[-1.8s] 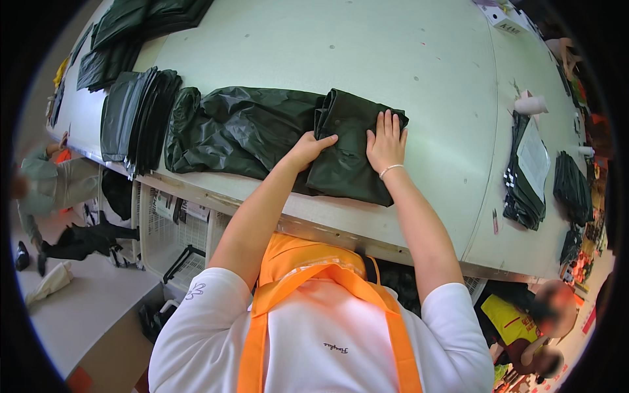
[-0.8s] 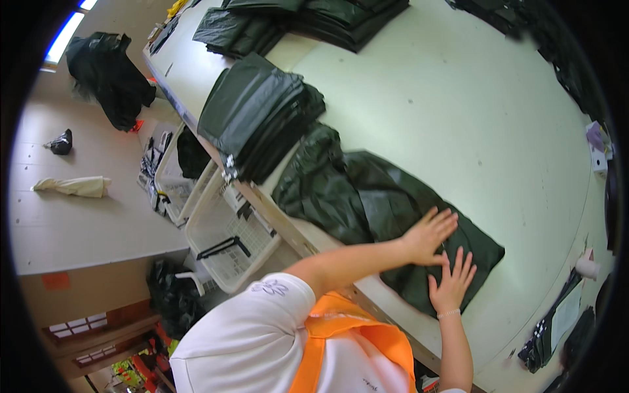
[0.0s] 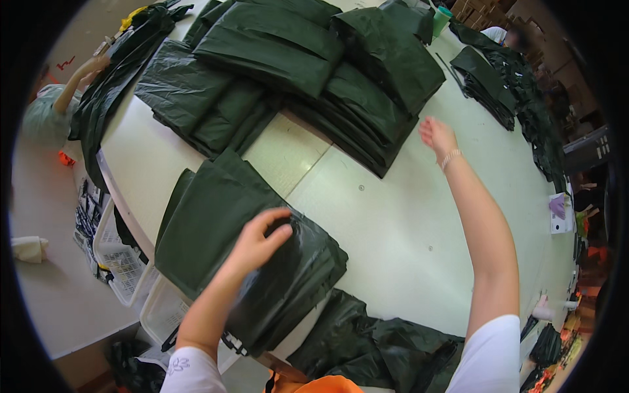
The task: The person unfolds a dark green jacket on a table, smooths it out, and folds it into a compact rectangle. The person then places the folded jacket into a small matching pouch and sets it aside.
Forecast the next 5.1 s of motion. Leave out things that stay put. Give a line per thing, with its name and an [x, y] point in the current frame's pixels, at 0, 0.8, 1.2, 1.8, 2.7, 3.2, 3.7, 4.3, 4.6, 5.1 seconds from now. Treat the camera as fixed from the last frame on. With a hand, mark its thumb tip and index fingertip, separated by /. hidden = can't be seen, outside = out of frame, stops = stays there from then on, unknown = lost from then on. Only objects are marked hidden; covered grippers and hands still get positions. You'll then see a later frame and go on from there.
dark green jacket: [378, 352] [378, 352] [378, 352] [380, 345] [439, 350] [445, 343] [424, 376] [424, 376] [421, 375] [413, 369]
folded dark green rain pants: [391, 57] [447, 310] [463, 392] outside hidden hidden hidden hidden hidden hidden
left hand: [289, 231]/[287, 210] [350, 224]/[381, 242] [438, 371]/[428, 350] [382, 336]/[380, 318] [428, 388]/[435, 385] [428, 376]/[436, 371] outside/[422, 388] outside outside outside/[386, 384]
right hand: [430, 117]/[421, 123] [441, 350]/[439, 325] [465, 380]/[469, 372] outside/[432, 382] [419, 386]/[432, 369] [479, 349]/[479, 342] outside [464, 362]/[454, 361] [453, 370]/[445, 371] [424, 386]/[436, 372]

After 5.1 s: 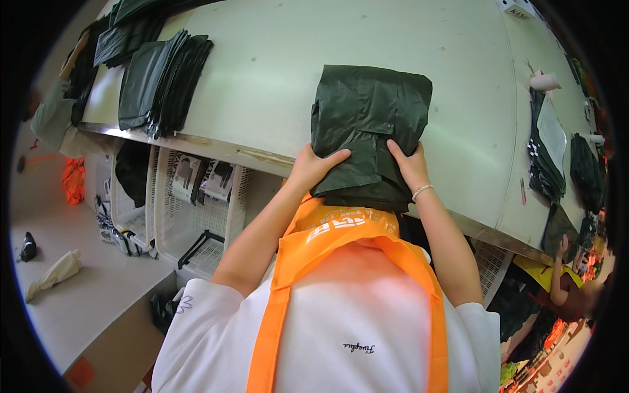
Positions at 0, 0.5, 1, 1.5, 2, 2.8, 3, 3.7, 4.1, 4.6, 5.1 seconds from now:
dark green jacket: [368, 133] [367, 137] [321, 67] [262, 54] [262, 52] [377, 141] [285, 146] [289, 109] [293, 109] [292, 115] [307, 162]
dark green pouch: [145, 84] [145, 84] [145, 84] [145, 84] [151, 79] [291, 80] [287, 61] [293, 49] [304, 49] [289, 52] [268, 69]
left hand: [346, 155]/[329, 148] [338, 187]/[309, 169] [312, 116]/[292, 105] [288, 115]/[286, 110] [189, 79]/[174, 70] [308, 114]/[306, 111] [298, 82]/[297, 84] [275, 116]/[280, 104] [268, 101]/[269, 103] [249, 99]/[241, 107] [283, 150]/[274, 147]
right hand: [389, 144]/[412, 138] [381, 165]/[426, 142] [334, 95]/[330, 87] [271, 92]/[295, 74] [277, 94]/[291, 75] [373, 210]/[391, 193] [330, 219]/[337, 186] [322, 152]/[339, 134] [313, 148]/[335, 129] [310, 147]/[324, 128] [301, 144]/[320, 135]

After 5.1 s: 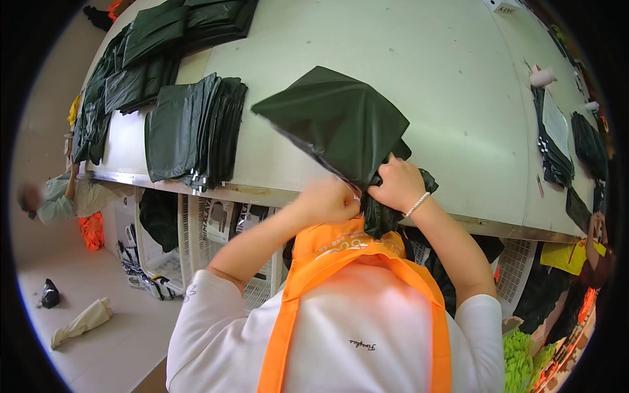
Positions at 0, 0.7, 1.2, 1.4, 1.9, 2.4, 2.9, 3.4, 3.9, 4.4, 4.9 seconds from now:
dark green jacket: [383, 206] [392, 176] [387, 159] [364, 152] [372, 162] [379, 167] [375, 161] [360, 156] [410, 131] [415, 132] [437, 130]
dark green pouch: [334, 120] [414, 100] [405, 89] [376, 93] [392, 102] [415, 115] [408, 109] [398, 107] [411, 86] [423, 95] [430, 88]
left hand: [359, 197]/[348, 195] [362, 165]/[375, 122] [366, 171]/[368, 149] [355, 158]/[359, 153] [358, 166]/[362, 160] [366, 167]/[371, 163] [364, 174]/[363, 158] [363, 175]/[363, 160] [388, 173]/[382, 167] [417, 163]/[459, 164] [428, 135]/[466, 130]
right hand: [370, 188]/[383, 177] [401, 149]/[408, 132] [401, 118]/[410, 111] [384, 131]/[390, 124] [389, 149]/[401, 133] [412, 172]/[419, 154] [419, 175]/[415, 158] [378, 169]/[387, 154] [404, 169]/[396, 167] [412, 169]/[402, 168] [431, 166]/[425, 162]

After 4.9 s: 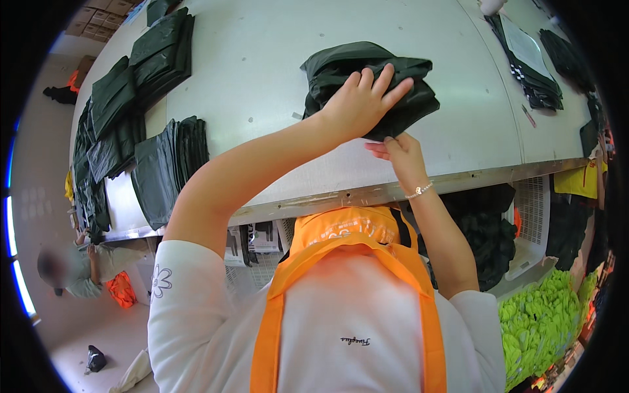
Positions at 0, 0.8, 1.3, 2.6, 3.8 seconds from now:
dark green jacket: [378, 96] [395, 123] [402, 115] [446, 116] hidden
dark green pouch: [346, 59] [360, 84] [364, 88] [406, 111] [392, 136]
left hand: [371, 105]/[406, 83] [392, 142]/[402, 132] [400, 122]/[413, 113] [436, 158]/[442, 144] [441, 143]/[433, 115]
right hand: [387, 134]/[380, 132] [419, 141]/[431, 139] [385, 166]/[382, 162] [449, 164]/[450, 162] [442, 127]/[439, 127]

